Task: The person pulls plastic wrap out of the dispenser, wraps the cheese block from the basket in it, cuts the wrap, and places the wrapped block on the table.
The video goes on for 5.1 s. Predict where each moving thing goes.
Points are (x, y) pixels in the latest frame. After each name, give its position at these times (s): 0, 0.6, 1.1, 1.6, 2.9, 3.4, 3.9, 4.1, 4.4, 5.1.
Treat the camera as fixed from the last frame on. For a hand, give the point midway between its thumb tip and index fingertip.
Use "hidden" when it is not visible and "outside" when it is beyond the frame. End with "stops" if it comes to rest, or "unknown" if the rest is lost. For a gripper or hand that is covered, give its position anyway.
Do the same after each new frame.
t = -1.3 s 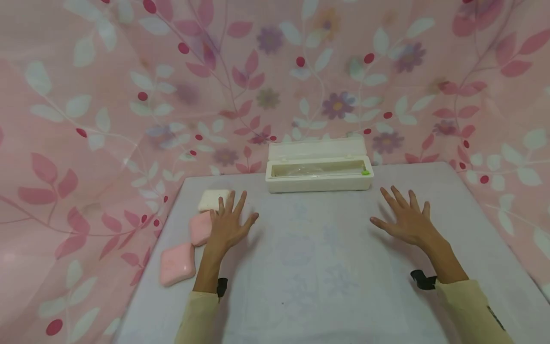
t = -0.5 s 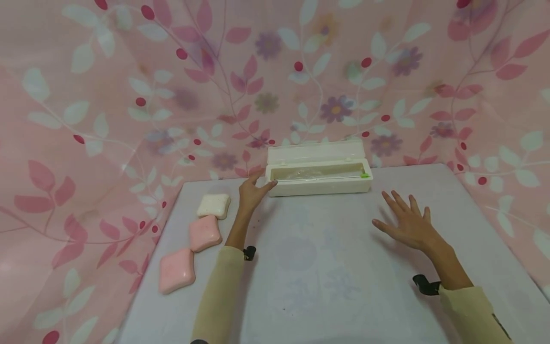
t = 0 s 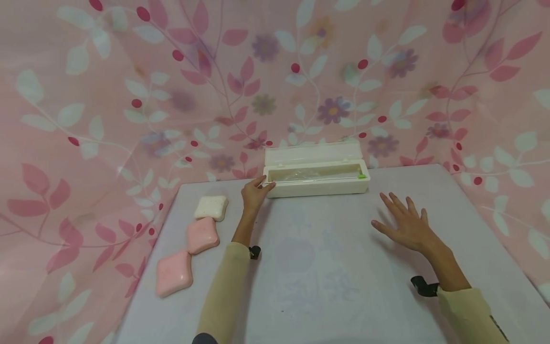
left hand: (268, 179) (268, 180) (268, 180) (268, 180) (290, 174) (284, 173) (277, 162) (281, 162) (284, 168) (280, 161)
right hand: (377, 209) (365, 185) (346, 170) (339, 174) (340, 168) (341, 166) (352, 155) (354, 152) (343, 163) (346, 153)

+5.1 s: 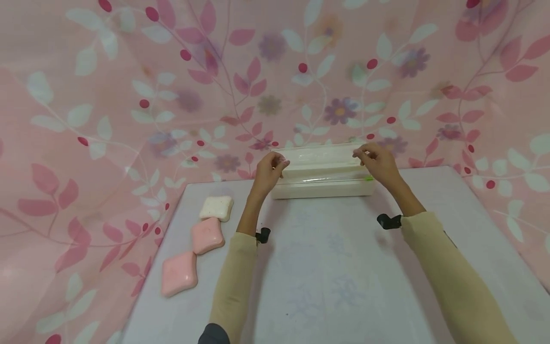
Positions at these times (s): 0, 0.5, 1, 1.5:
clear plastic wrap sheet: (321, 166) (321, 161) (322, 156) (322, 143)
left hand: (286, 162) (283, 157) (279, 147) (269, 129)
right hand: (354, 154) (357, 149) (364, 136) (376, 118)

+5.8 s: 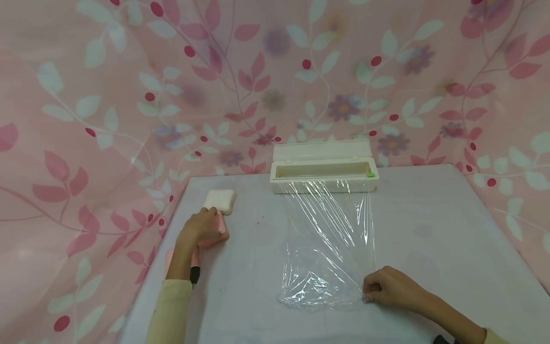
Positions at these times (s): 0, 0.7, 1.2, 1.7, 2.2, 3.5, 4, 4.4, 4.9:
pink square block: (215, 229) (274, 235) (319, 245) (333, 254) (335, 256) (329, 252) stops
clear plastic wrap sheet: (327, 248) (328, 249) (333, 244) (334, 242) (335, 239) (329, 236) (329, 231) stops
left hand: (216, 224) (278, 232) (322, 245) (338, 257) (339, 260) (291, 261) (293, 247) (292, 243) (315, 261)
right hand: (364, 302) (364, 304) (363, 302) (364, 302) (363, 302) (368, 271) (359, 254) (364, 243) (341, 262)

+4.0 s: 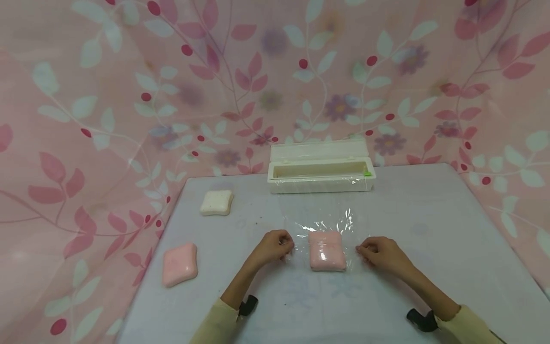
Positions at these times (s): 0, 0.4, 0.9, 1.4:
left hand: (291, 247) (291, 242) (313, 260) (314, 251)
right hand: (357, 253) (362, 242) (339, 261) (337, 249)

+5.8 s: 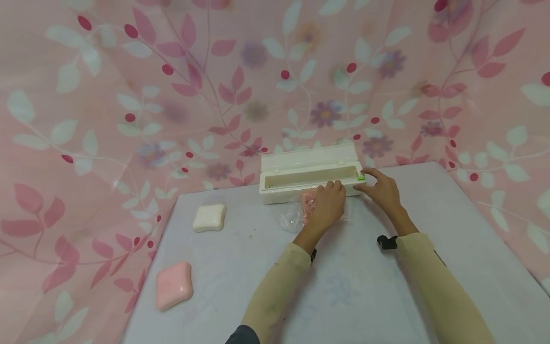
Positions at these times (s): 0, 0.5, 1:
left hand: (339, 195) (343, 192) (363, 178)

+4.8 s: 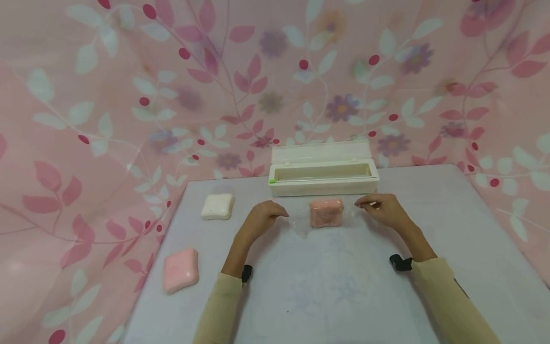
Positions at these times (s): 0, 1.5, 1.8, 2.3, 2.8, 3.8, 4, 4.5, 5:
pink square block: (326, 212) (329, 215) (331, 218) (326, 249) (326, 257) stops
clear plastic wrap sheet: (324, 213) (329, 215) (331, 218) (325, 250) (326, 258) stops
left hand: (282, 216) (302, 209) (311, 209) (324, 227) (321, 225) (317, 293) (322, 291) (319, 267) (313, 259)
right hand: (359, 205) (348, 222) (345, 229) (329, 269) (338, 290) (330, 289) (327, 290) (329, 268) (330, 265)

